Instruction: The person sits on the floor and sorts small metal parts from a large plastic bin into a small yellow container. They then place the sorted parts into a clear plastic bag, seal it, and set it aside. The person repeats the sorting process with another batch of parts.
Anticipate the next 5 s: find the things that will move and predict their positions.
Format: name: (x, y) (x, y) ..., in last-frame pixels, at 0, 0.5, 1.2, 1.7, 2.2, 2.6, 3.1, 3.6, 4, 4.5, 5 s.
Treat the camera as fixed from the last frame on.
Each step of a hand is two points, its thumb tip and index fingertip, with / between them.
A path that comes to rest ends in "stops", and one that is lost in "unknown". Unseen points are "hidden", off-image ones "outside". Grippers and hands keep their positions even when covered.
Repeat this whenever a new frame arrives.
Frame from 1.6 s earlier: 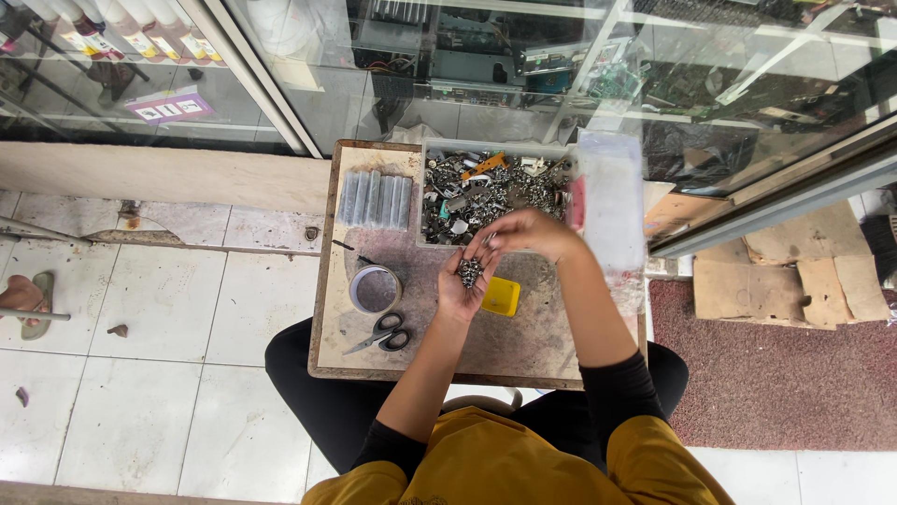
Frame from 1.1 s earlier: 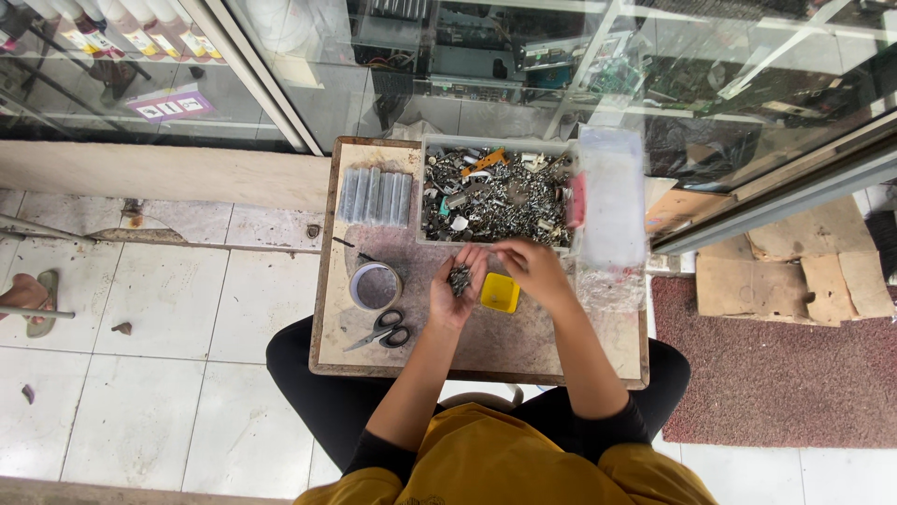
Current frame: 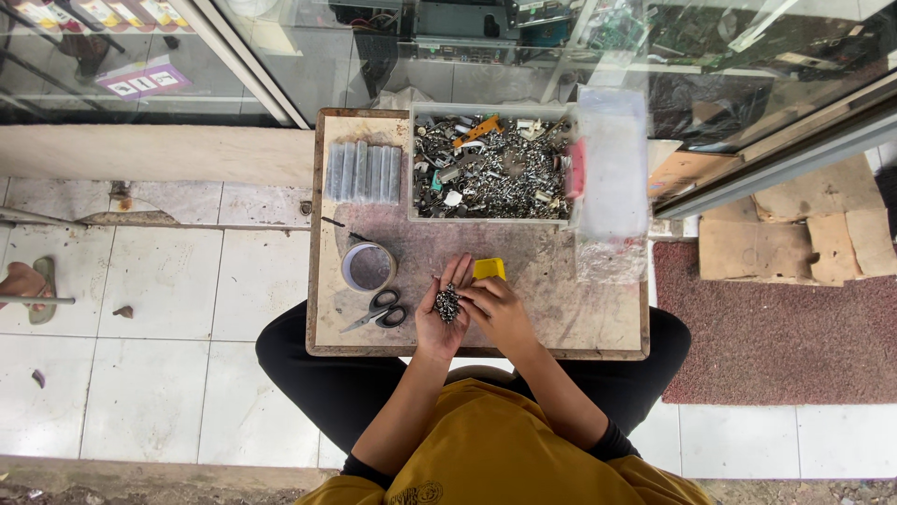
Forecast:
right hand: (460, 299)/(457, 290) (465, 298)/(458, 291) (490, 279)/(490, 273) (470, 294)/(464, 286) (466, 307)/(468, 298) (475, 299)/(477, 294) (483, 285)/(483, 274) (457, 303)/(460, 297) (462, 297)/(464, 293) (470, 299)/(473, 293) (491, 280)/(497, 277)

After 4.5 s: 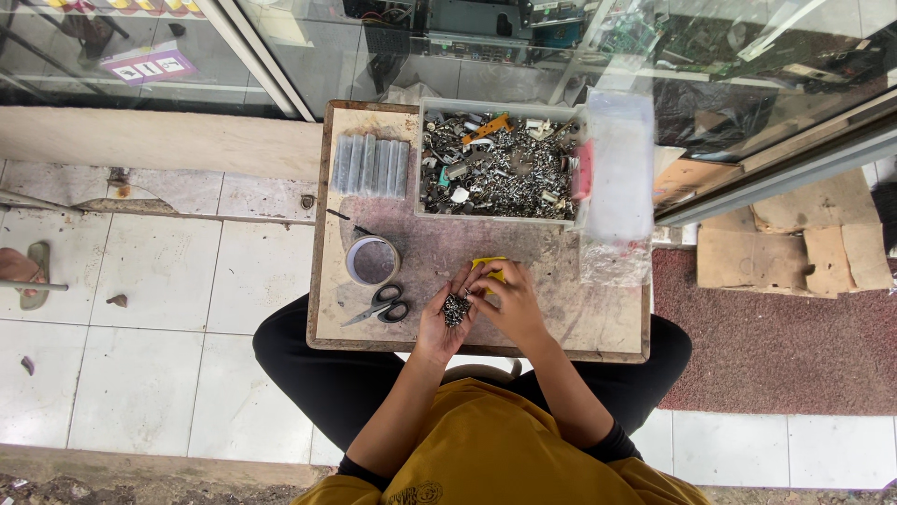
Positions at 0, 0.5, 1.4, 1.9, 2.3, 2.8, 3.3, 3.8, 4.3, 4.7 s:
left hand: (449, 282)/(470, 263) (438, 282)/(458, 259) (443, 283)/(464, 260) (442, 283)/(461, 259) (430, 280)/(449, 254) (434, 281)/(453, 255) (444, 284)/(465, 261) (444, 283)/(466, 260) (435, 283)/(456, 258) (437, 281)/(457, 255)
right hand: (474, 297)/(477, 290) (496, 278)/(501, 276) (466, 304)/(472, 297) (473, 304)/(469, 297) (498, 280)/(494, 275) (472, 297)/(465, 292) (463, 305)/(464, 298) (465, 296)/(469, 288) (501, 279)/(504, 274) (450, 322)/(448, 309)

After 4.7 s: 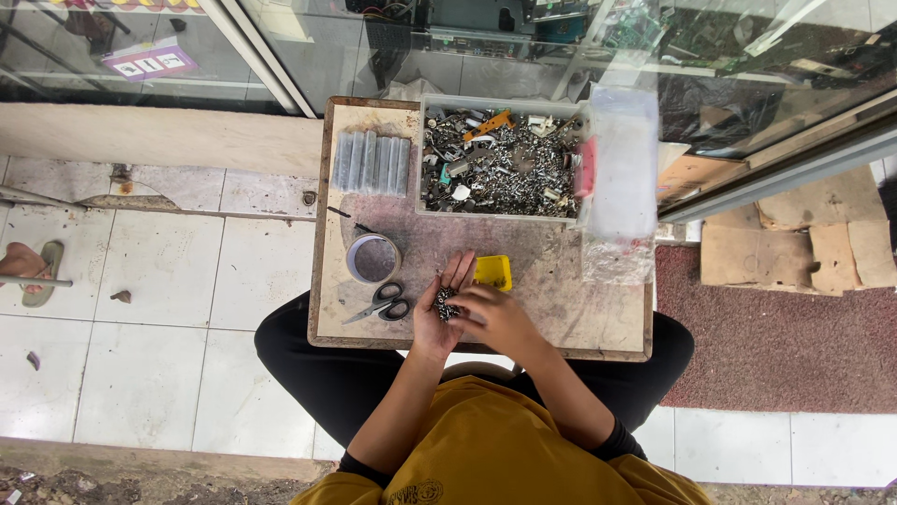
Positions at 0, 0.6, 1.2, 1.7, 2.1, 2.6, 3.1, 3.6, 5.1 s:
right hand: (451, 319)/(448, 306) (464, 298)/(459, 286) (494, 272)/(487, 271) (498, 275)/(494, 260) (461, 308)/(459, 293) (460, 302)/(458, 294) (496, 272)/(495, 264) (462, 305)/(460, 295) (495, 270)/(488, 263)

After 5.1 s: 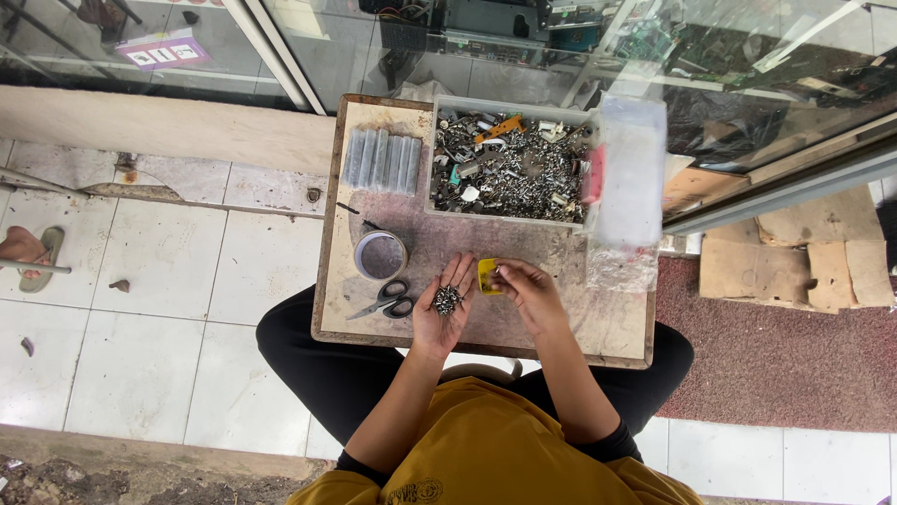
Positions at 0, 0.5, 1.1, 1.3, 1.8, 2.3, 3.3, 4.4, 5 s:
right hand: (502, 271)/(495, 264) (514, 270)/(503, 252) (466, 300)/(464, 296) (467, 298)/(463, 293) (479, 291)/(476, 281) (538, 257)/(494, 249) (468, 304)/(469, 295) (471, 293)/(467, 279) (456, 296)/(451, 291)

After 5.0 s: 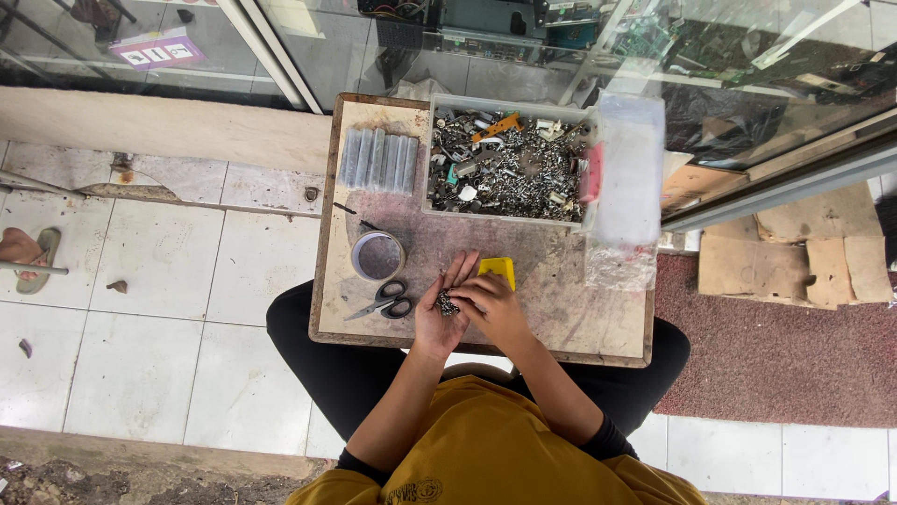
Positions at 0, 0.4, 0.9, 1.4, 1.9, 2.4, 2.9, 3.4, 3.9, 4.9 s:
right hand: (454, 297)/(448, 291) (474, 285)/(473, 279) (546, 250)/(513, 253) (521, 266)/(489, 265) (456, 302)/(453, 295) (479, 284)/(473, 277) (473, 285)/(471, 279) (467, 285)/(463, 273) (538, 251)/(522, 262) (460, 293)/(463, 290)

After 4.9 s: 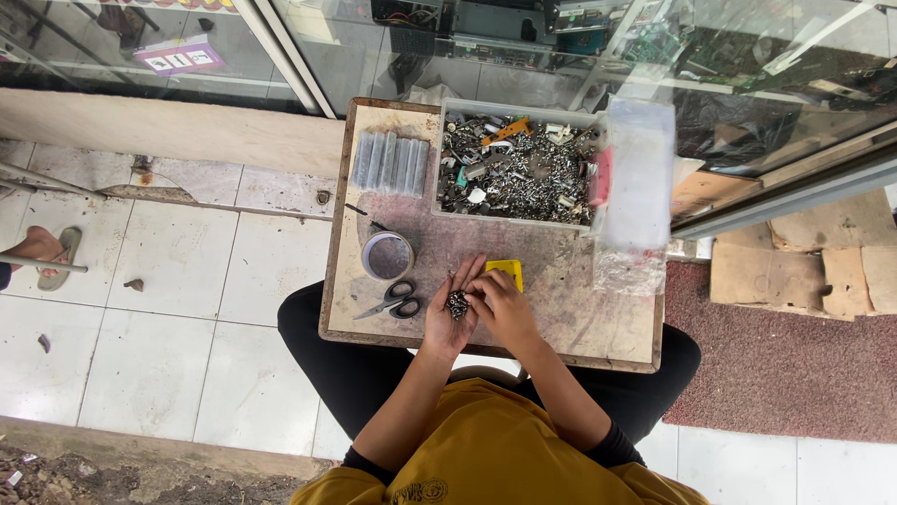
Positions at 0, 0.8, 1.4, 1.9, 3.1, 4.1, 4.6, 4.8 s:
right hand: (468, 294)/(471, 291) (514, 275)/(505, 261) (550, 264)/(500, 260) (471, 299)/(472, 296) (501, 280)/(488, 261) (474, 306)/(479, 295) (502, 282)/(504, 278) (524, 276)/(513, 257)

